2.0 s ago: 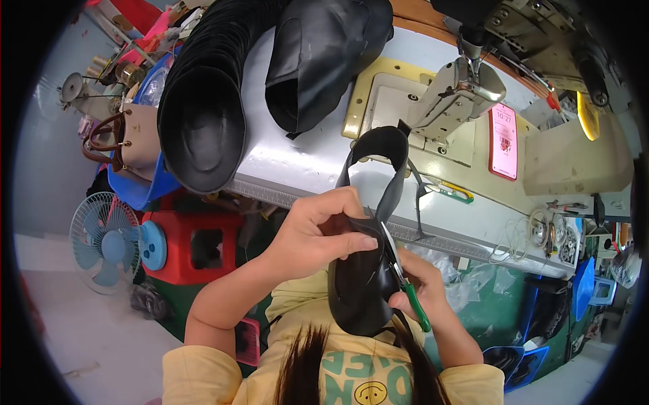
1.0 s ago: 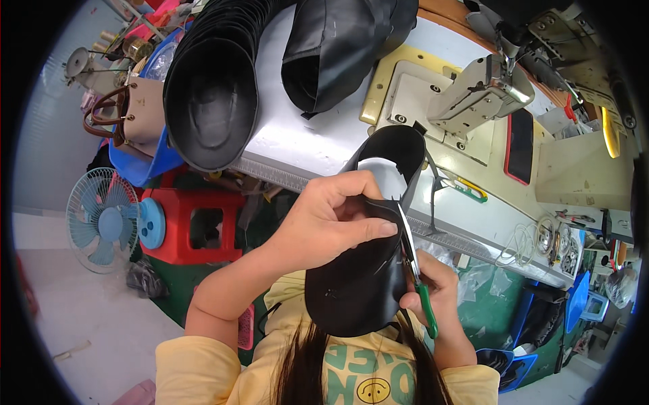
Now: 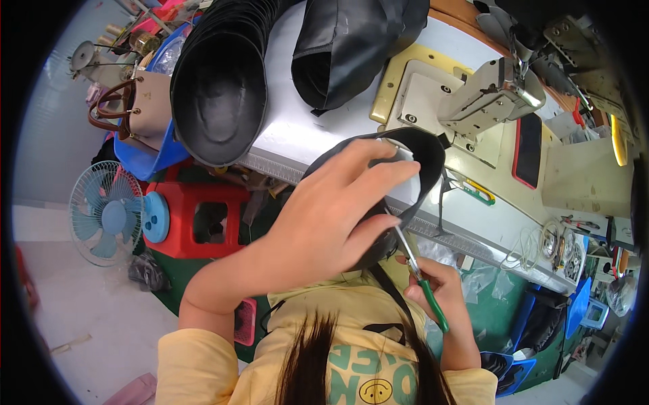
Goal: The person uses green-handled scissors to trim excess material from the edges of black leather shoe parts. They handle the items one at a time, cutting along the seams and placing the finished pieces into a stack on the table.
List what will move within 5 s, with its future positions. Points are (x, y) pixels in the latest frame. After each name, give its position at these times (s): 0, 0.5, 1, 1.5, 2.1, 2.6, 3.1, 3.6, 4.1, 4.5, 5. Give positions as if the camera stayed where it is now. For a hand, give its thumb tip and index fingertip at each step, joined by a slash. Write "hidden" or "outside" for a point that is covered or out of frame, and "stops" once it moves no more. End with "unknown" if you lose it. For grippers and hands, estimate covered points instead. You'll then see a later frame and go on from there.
green-handled scissors: (417, 271) (412, 264) (406, 266) (410, 267) (415, 280) (411, 279) (409, 282) (405, 285) (405, 284) (405, 283) (409, 286)
black leather shoe upper: (380, 218) (348, 204) (343, 202) (365, 196) (330, 222) (326, 227) (318, 223) (320, 224) (323, 224) (325, 224) (333, 223)
left hand: (393, 235)/(413, 196) outside outside (343, 218)/(341, 209) (271, 209)/(294, 185) (281, 223)/(289, 187) (273, 220)/(282, 182) (274, 232)/(288, 192) (278, 235)/(293, 198) (279, 241)/(296, 204) (286, 247)/(303, 215)
right hand: (400, 296)/(403, 262) (399, 286)/(397, 258) (389, 285)/(392, 256) (392, 286)/(392, 257) (399, 310)/(395, 275) (401, 308)/(385, 273) (395, 311)/(388, 279) (387, 313)/(385, 279) (388, 309)/(386, 278) (389, 308)/(386, 278) (395, 312)/(389, 280)

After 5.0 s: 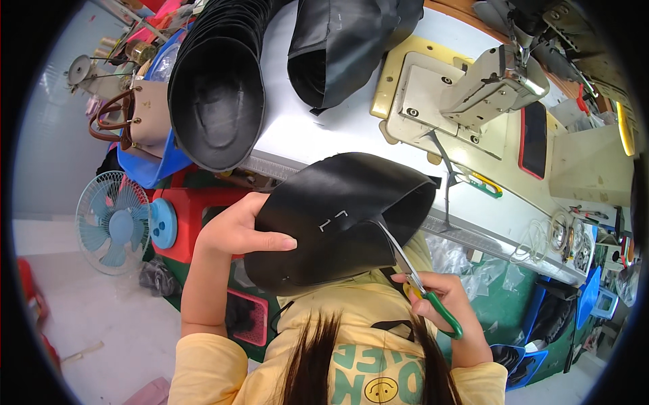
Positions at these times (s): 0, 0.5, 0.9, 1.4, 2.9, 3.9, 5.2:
green-handled scissors: (417, 283) (421, 292) (423, 311) (421, 315) (444, 326) (416, 263) (415, 269)
black leather shoe upper: (337, 223) (332, 254) (341, 269) (332, 277) (342, 300) (330, 223) (344, 211)
left hand: (290, 249)/(306, 216) (315, 246)/(339, 220) (323, 256)/(347, 236) (339, 265)/(362, 252) (382, 291)/(400, 287) (327, 242)/(335, 203) (342, 226)/(355, 195)
right hand: (403, 310)/(396, 278) (411, 323)/(405, 291) (422, 338)/(407, 310) (421, 344)/(407, 317) (442, 356)/(436, 325) (394, 299)/(408, 239) (384, 297)/(410, 240)

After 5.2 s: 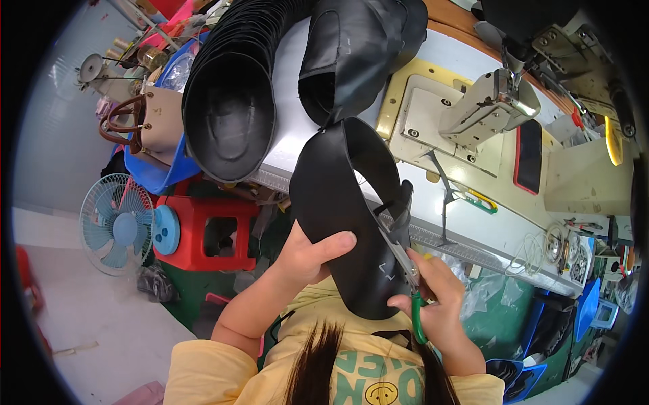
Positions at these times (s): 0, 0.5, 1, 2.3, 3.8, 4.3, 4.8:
green-handled scissors: (413, 278) (411, 276) (460, 276) (407, 260) (424, 266) (437, 282) (439, 291)
black leather shoe upper: (351, 221) (351, 225) (362, 250) (225, 115) (233, 120) stops
black leather shoe upper: (348, 61) (348, 61) (348, 61) (348, 61) (381, 163) (420, 173) (430, 191)
left hand: (347, 236)/(359, 209) (361, 250)/(368, 212) (337, 228)/(377, 215) (268, 74)/(252, 65) (359, 201)/(366, 164) (393, 217)/(399, 191) (407, 225)/(408, 196)
right hand: (383, 305)/(409, 252) (381, 305)/(409, 252) (424, 284)/(453, 238) (392, 277)/(404, 240) (402, 298)/(420, 248) (411, 315)/(436, 263) (416, 311)/(425, 273)

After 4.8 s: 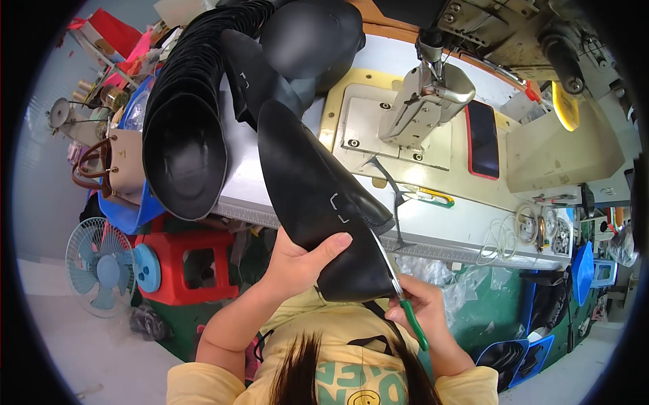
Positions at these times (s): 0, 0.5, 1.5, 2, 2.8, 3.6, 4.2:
green-handled scissors: (401, 294) (400, 294) (400, 296) (360, 318) (379, 300) (380, 297) (386, 298)
black leather shoe upper: (327, 208) (327, 212) (323, 225) (265, 320) (326, 297) (329, 296) (313, 292)
left hand: (346, 237)/(343, 208) (349, 250)/(349, 220) (345, 278)/(347, 248) (300, 312)/(330, 293) (326, 279)/(321, 265) (338, 264)/(320, 254) (328, 269)/(321, 254)
right hand: (379, 317)/(385, 278) (380, 320)/(385, 279) (381, 326)/(387, 284) (369, 333)/(360, 303) (361, 328)/(362, 272) (364, 327)/(355, 278) (365, 329)/(368, 280)

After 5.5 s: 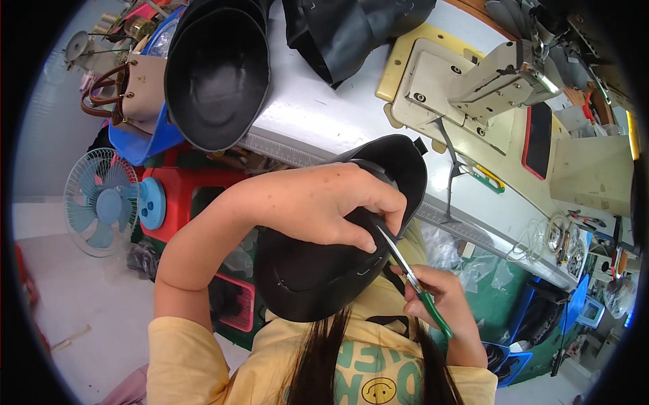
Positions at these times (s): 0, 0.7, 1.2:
green-handled scissors: (414, 281) (424, 279) (428, 282)
black leather shoe upper: (330, 253) (377, 220) (332, 217)
left hand: (369, 247)/(391, 226) (309, 191)/(326, 189) (290, 210)/(297, 171)
right hand: (399, 311)/(398, 272) (427, 307)/(398, 279) (416, 308)/(404, 269)

